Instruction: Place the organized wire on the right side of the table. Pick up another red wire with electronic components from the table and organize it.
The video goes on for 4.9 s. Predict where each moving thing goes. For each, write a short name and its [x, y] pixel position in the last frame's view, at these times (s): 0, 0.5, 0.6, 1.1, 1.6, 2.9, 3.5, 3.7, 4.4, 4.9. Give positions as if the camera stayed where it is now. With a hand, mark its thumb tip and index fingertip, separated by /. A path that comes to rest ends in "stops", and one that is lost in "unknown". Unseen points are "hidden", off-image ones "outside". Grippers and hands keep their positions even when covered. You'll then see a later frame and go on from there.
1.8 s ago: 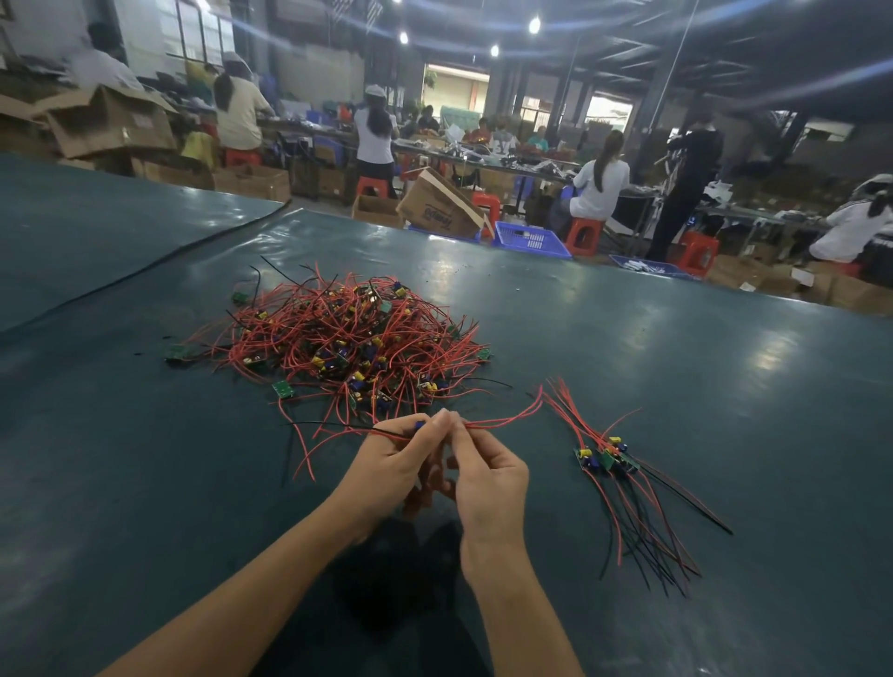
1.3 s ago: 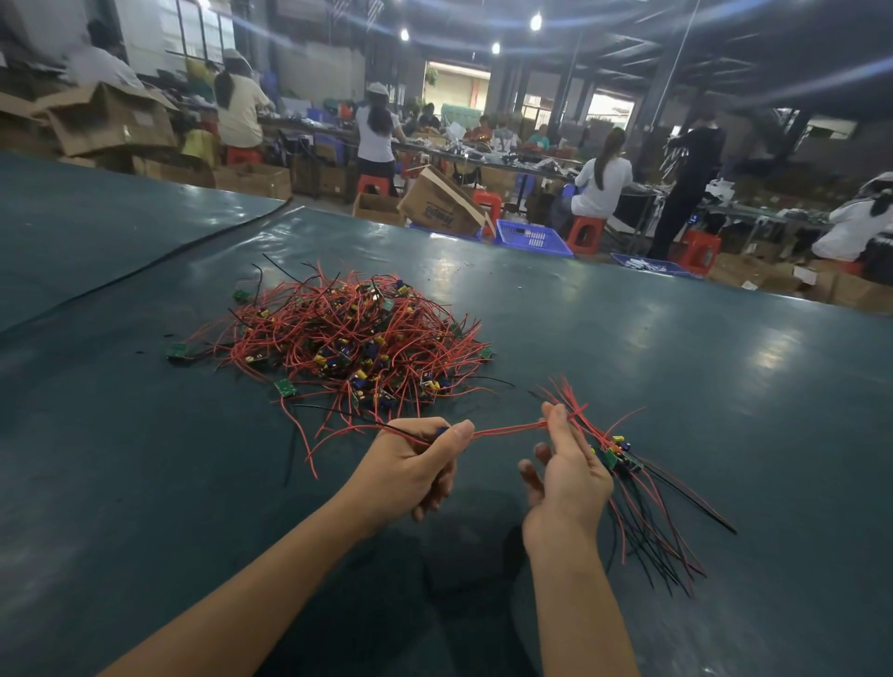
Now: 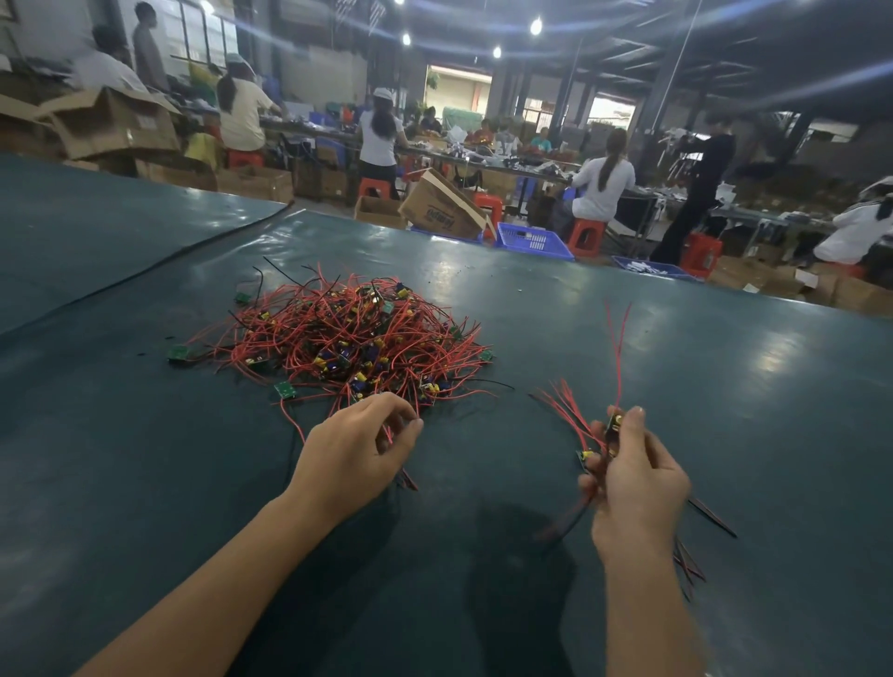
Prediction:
small circuit board with red and black wires: [614, 424] [605, 453] [606, 458] [608, 483] stops
small circuit board with red and black wires: hidden hidden hidden [424, 404] [411, 400] [430, 433] [439, 446] [443, 458] [441, 452] [380, 399]
left hand: [418, 423]/[414, 424] [399, 437]/[393, 410] [393, 437]/[393, 413] [439, 468]/[443, 461] [400, 397]/[420, 417] [447, 422]/[447, 461] [456, 433]/[444, 478] [457, 442]/[443, 486] [462, 436]/[446, 484] [389, 372]/[382, 424]
right hand: [628, 409]/[600, 420] [578, 428]/[600, 419] [548, 429]/[564, 414] [449, 428]/[429, 437] [440, 440]/[431, 426] [441, 423]/[422, 437] [502, 418]/[487, 419] [541, 425]/[525, 422] [493, 421]/[468, 429] [590, 422]/[562, 424]

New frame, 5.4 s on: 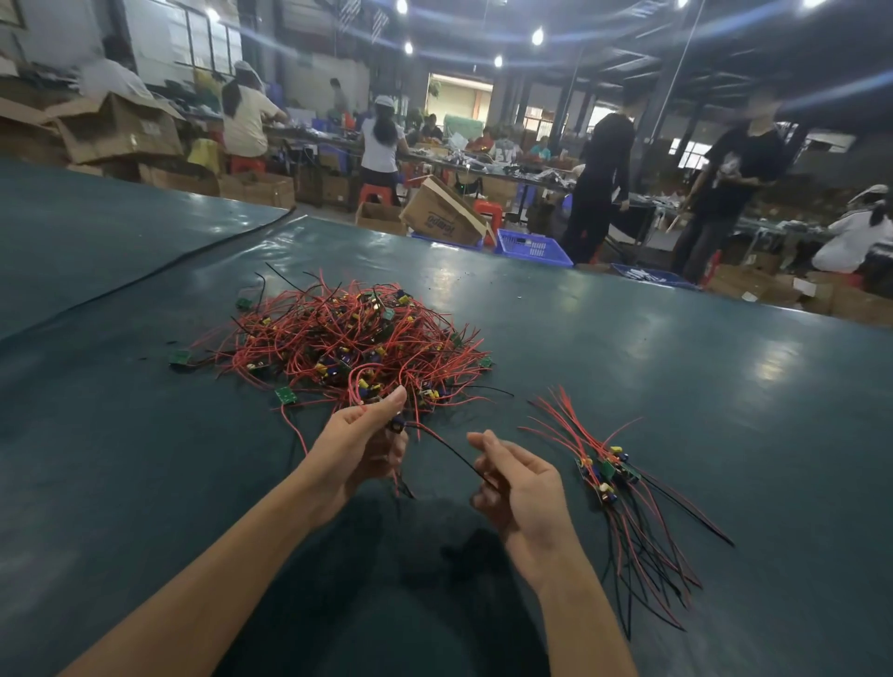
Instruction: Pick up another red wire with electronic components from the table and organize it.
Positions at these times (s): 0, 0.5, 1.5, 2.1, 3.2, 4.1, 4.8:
small circuit board with red and black wires: [396, 422] [361, 388] [477, 433] [445, 449] [444, 455] [444, 455] [431, 461]
left hand: [413, 394]/[398, 435] [365, 366]/[377, 408] [437, 423]/[458, 478] [447, 422]/[439, 467] [448, 435]/[435, 478] [451, 436]/[437, 480] [445, 445]/[421, 476]
right hand: [477, 436]/[462, 441] [517, 424]/[490, 432] [491, 423]/[472, 442] [455, 425]/[425, 451] [534, 433]/[532, 419] [482, 424]/[462, 426] [566, 423]/[540, 444]

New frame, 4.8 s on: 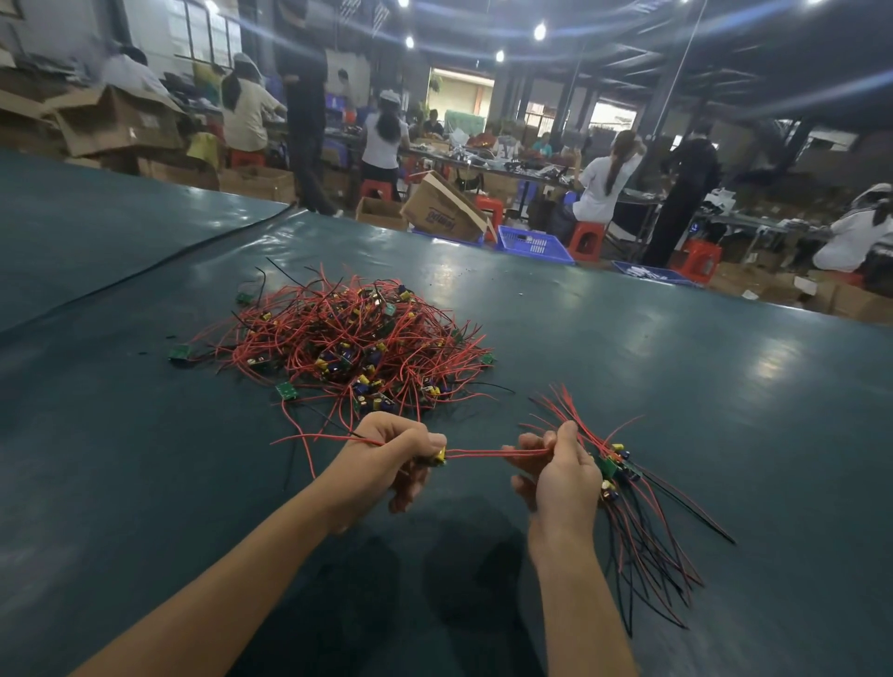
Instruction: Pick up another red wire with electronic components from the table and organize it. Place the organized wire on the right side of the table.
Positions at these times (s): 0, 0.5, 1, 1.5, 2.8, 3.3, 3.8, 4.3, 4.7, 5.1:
small circuit board with red and black wires: [434, 456] [443, 443] [428, 419] [513, 440] [595, 483] stops
green circuit board with red and black wires: [286, 391] [286, 391] [286, 391] [286, 391] [314, 411] [356, 373] [448, 446] [485, 433] [443, 435] [429, 439]
left hand: [446, 441]/[422, 471] [457, 425]/[427, 468] [429, 394]/[407, 453] [423, 391]/[432, 442] [326, 409]/[318, 392] [359, 374]/[360, 335] [428, 455]/[468, 407] [434, 433]/[430, 423] [462, 452]/[458, 487] [444, 423]/[457, 472]
right hand: [568, 419]/[542, 441] [581, 410]/[517, 422] [445, 420]/[416, 448] [523, 423]/[493, 458] [584, 443]/[561, 441] [558, 427]/[532, 429] [463, 423]/[449, 443] [501, 427]/[481, 433] [461, 429]/[436, 430] [452, 431]/[431, 433]

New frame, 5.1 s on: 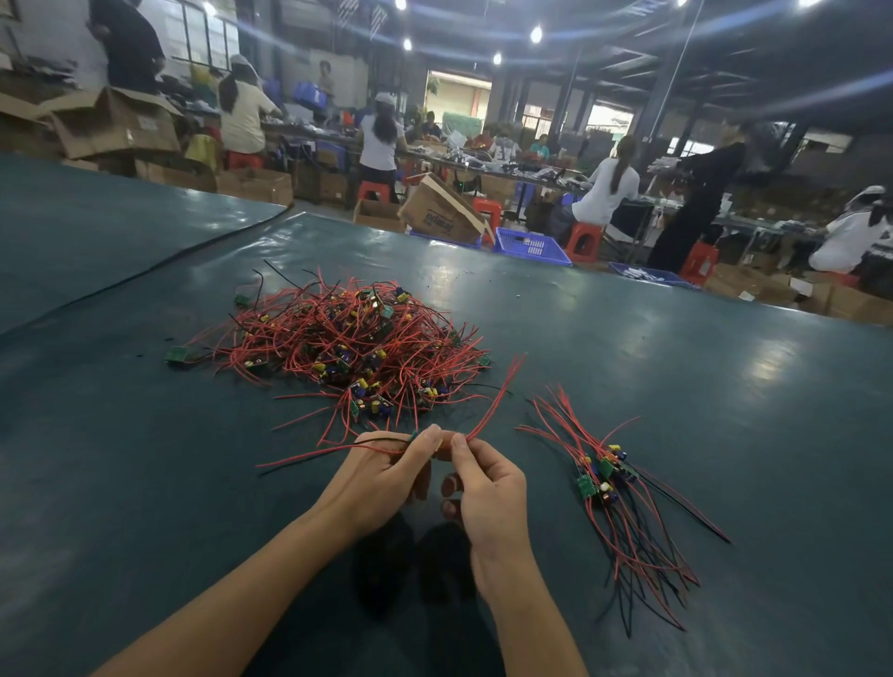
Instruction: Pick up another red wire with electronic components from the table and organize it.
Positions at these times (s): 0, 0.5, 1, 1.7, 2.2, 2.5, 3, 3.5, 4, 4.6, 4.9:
green circuit board with red and black wires: [426, 441] [424, 441] [426, 439] [410, 421] [428, 437] [430, 435] [413, 415] [413, 401] [414, 431] [462, 428] [439, 428]
left hand: [441, 425]/[454, 474] [448, 435]/[449, 464] [446, 430]/[450, 463] [429, 408]/[439, 453] [451, 431]/[445, 466] [453, 428]/[452, 470] [426, 402]/[437, 440] [416, 396]/[425, 406] [413, 392]/[416, 451] [476, 462]/[466, 470] [452, 423]/[452, 459]
right hand: [449, 433]/[428, 435] [447, 435]/[429, 445] [457, 434]/[434, 437] [530, 428]/[512, 422] [455, 425]/[435, 434] [493, 421]/[481, 429] [543, 422]/[521, 427] [531, 424]/[508, 430] [481, 413]/[444, 442] [472, 424]/[460, 445] [453, 424]/[439, 441]

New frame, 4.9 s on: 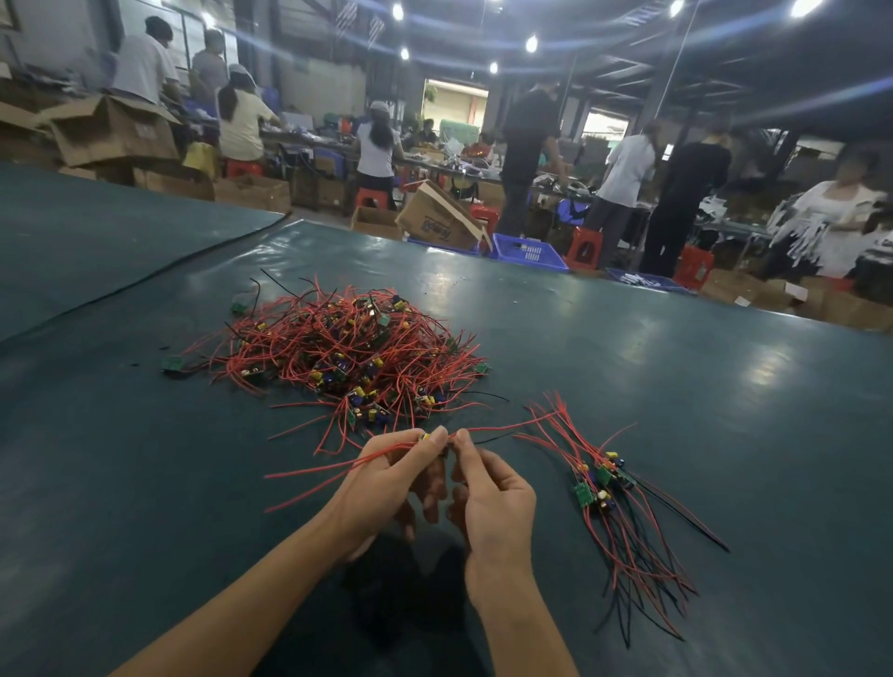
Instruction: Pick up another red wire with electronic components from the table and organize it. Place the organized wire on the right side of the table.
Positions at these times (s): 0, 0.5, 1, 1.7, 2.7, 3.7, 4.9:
green circuit board with red and black wires: [435, 438] [434, 451] [416, 430] [357, 397] [548, 451] [569, 492] [569, 492]
small circuit board with red and black wires: [356, 398] [356, 398] [356, 398] hidden [357, 417] [434, 426] [398, 404]
left hand: [448, 433]/[449, 468] [445, 433]/[443, 482] [428, 416]/[424, 468] [366, 382]/[351, 421] [376, 422]/[379, 414] [446, 486]/[451, 478] [399, 409]/[392, 399]
right hand: [450, 433]/[436, 450] [462, 428]/[450, 436] [511, 419]/[486, 432] [586, 437]/[559, 441] [568, 448]/[531, 469] [468, 430]/[442, 452] [438, 444]/[419, 452]

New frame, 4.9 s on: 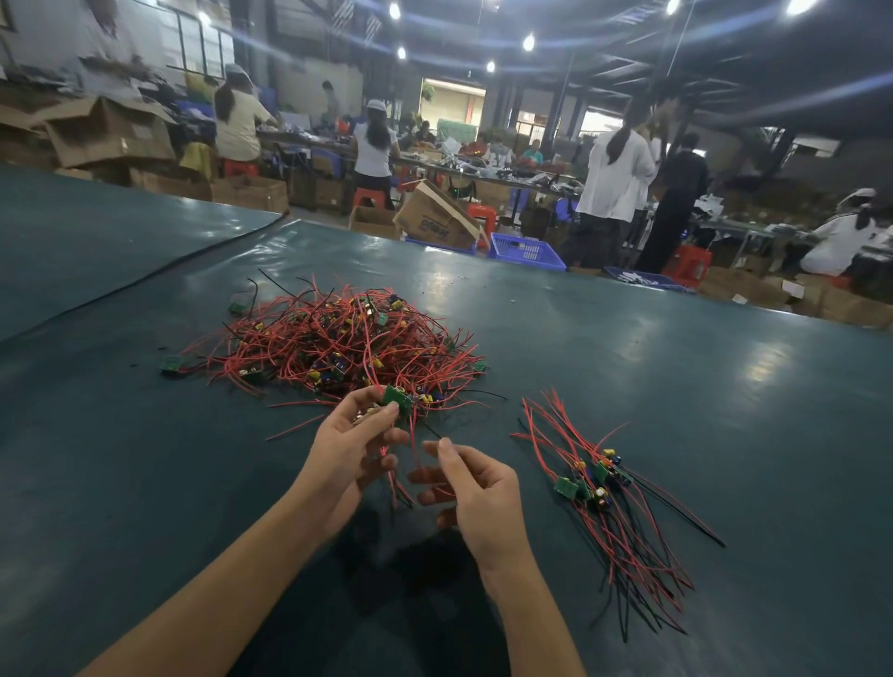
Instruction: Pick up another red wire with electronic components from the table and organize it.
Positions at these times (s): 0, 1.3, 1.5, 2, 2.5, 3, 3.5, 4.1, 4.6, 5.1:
small circuit board with red and black wires: [396, 402] [441, 453] [445, 453] [437, 449] [421, 432] [438, 453] [381, 405] [411, 430] [431, 427] [426, 458]
left hand: [398, 407]/[390, 397] [428, 450]/[438, 416] [435, 438]/[443, 422] [439, 426]/[432, 469] [426, 414]/[419, 456] [443, 435]/[432, 472] [393, 387]/[392, 423] [405, 392]/[403, 459] [431, 414]/[437, 456] [443, 446]/[452, 460]
right hand: [437, 441]/[418, 449] [457, 430]/[438, 464] [457, 427]/[435, 456] [442, 431]/[425, 439] [526, 425]/[509, 428] [447, 434]/[422, 456] [573, 441]/[558, 441] [437, 443]/[440, 423] [409, 462]/[407, 431] [438, 430]/[415, 447]

